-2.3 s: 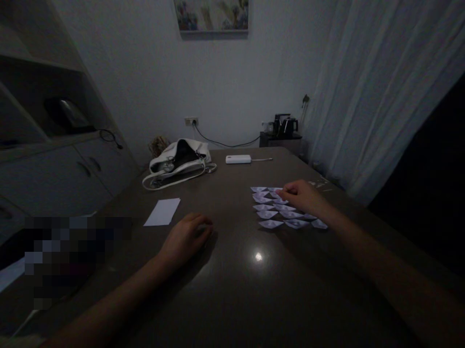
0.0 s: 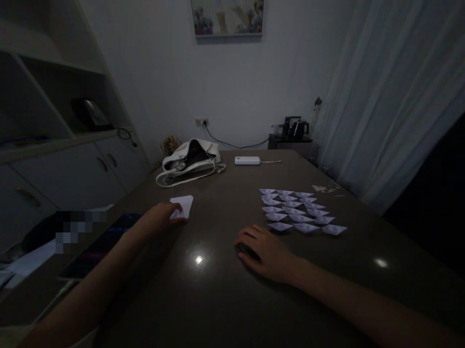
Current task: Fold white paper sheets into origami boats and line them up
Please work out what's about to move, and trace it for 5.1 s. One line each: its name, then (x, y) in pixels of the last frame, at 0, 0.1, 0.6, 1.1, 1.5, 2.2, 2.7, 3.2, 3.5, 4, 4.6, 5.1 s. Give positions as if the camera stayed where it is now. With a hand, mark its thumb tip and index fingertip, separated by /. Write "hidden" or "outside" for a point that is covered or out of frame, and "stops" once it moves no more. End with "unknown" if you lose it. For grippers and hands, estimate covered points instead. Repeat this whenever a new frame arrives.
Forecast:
white paper sheet: (180, 207) (180, 207) (181, 207) (182, 208) (184, 208) (230, 241) (236, 244) (233, 259) (233, 261) (233, 263) stops
right hand: (242, 253)/(236, 247) (242, 254)/(236, 247) (241, 254)/(235, 247) (241, 253)/(236, 247) (241, 254)/(236, 247) (241, 248)/(234, 247) (245, 232)/(249, 242) (253, 250)/(247, 254) (254, 253)/(247, 258) (255, 257)/(244, 261) (248, 259)/(237, 258) (246, 259)/(237, 258)

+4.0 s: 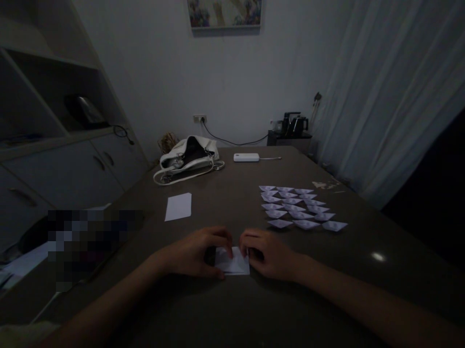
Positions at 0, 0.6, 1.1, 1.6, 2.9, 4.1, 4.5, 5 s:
left hand: (223, 280)/(233, 261) (224, 285)/(234, 267) (225, 284)/(234, 268) (224, 285)/(235, 267) (223, 249)/(232, 253) (235, 249)/(238, 249) (226, 248)/(232, 247) (218, 248)/(220, 249)
right hand: (255, 255)/(244, 259) (248, 257)/(237, 256) (246, 257)/(237, 257) (246, 258)/(237, 258) (245, 257)/(235, 253) (247, 247)/(246, 250) stops

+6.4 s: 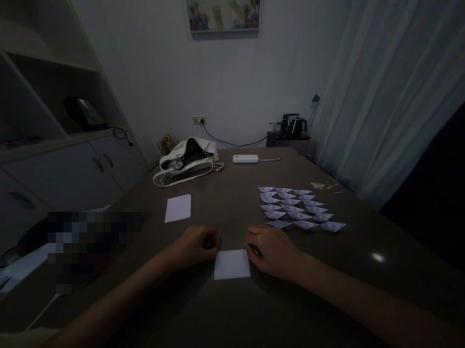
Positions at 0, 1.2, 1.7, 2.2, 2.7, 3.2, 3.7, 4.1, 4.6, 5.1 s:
white paper sheet: (232, 265) (230, 258) (234, 246) (239, 252) (235, 254) (234, 250) (236, 250) (236, 252) stops
left hand: (217, 249)/(217, 250) (227, 250)/(221, 250) (223, 233)/(227, 239) (230, 248)/(231, 253) (236, 243)/(231, 243) (235, 241)/(229, 239) (235, 240)/(233, 239) (235, 242)/(234, 243) (235, 242)/(230, 244) (235, 240)/(230, 245)
right hand: (251, 247)/(251, 250) (241, 246)/(241, 244) (242, 235)/(244, 237) (238, 244)/(240, 245) (237, 249)/(241, 247) (236, 244)/(239, 248) (238, 241)/(241, 247) stops

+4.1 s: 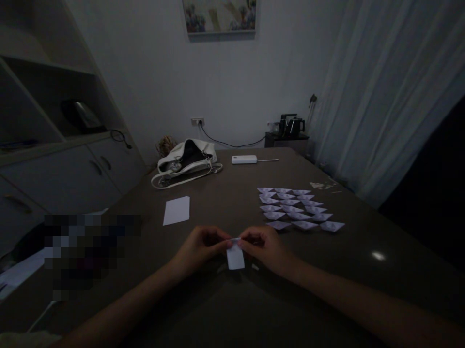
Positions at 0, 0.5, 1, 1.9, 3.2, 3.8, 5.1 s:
white paper sheet: (235, 254) (235, 256) (237, 257) (238, 253) (238, 244) (239, 243) (240, 257)
left hand: (234, 244)/(233, 244) (234, 244)/(229, 246) (234, 242)/(229, 247) (234, 241)/(230, 249) (235, 240)/(230, 251) (237, 245)/(229, 258) (235, 251)/(233, 260)
right hand: (237, 243)/(237, 247) (237, 242)/(236, 248) (238, 244)/(237, 250) (240, 239)/(241, 247) (241, 232)/(243, 239) (242, 230)/(244, 238) (236, 248)/(237, 251)

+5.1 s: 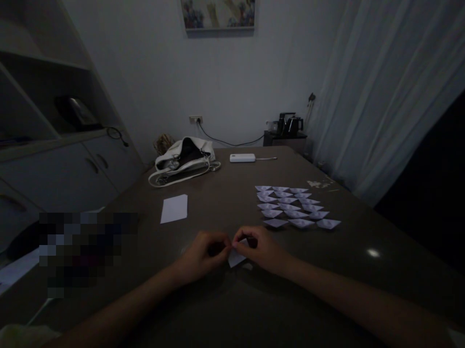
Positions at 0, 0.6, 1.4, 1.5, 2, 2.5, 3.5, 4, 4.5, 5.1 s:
white paper sheet: (237, 254) (231, 252) (232, 247) (234, 244) (232, 242) (232, 242) (233, 239) (233, 240) (232, 247) (232, 248)
left hand: (232, 249)/(230, 257) (223, 247)/(216, 256) (226, 239)/(223, 246) (224, 237)/(222, 244) (223, 236)/(220, 241) (230, 252)/(231, 235) (228, 244)/(235, 227) (231, 240)/(234, 227) (225, 238)/(226, 235) (225, 241)/(224, 236)
right hand: (233, 246)/(234, 248) (236, 236)/(237, 241) (237, 233)/(239, 238) (238, 232)/(240, 236) (239, 232)/(240, 236) (239, 233)/(239, 236) (234, 239)/(231, 226) (235, 240)/(230, 230) (239, 243)/(236, 233) (242, 244)/(236, 239)

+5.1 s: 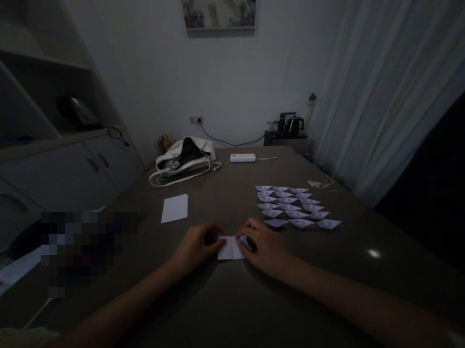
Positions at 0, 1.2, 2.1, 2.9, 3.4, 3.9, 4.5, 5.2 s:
left hand: (225, 241)/(224, 236) (226, 246)/(228, 244) (228, 251)/(234, 253) (228, 252)/(235, 254) (229, 252)/(235, 254) (230, 251)/(234, 254) (224, 244)/(230, 243) (222, 248)/(230, 241)

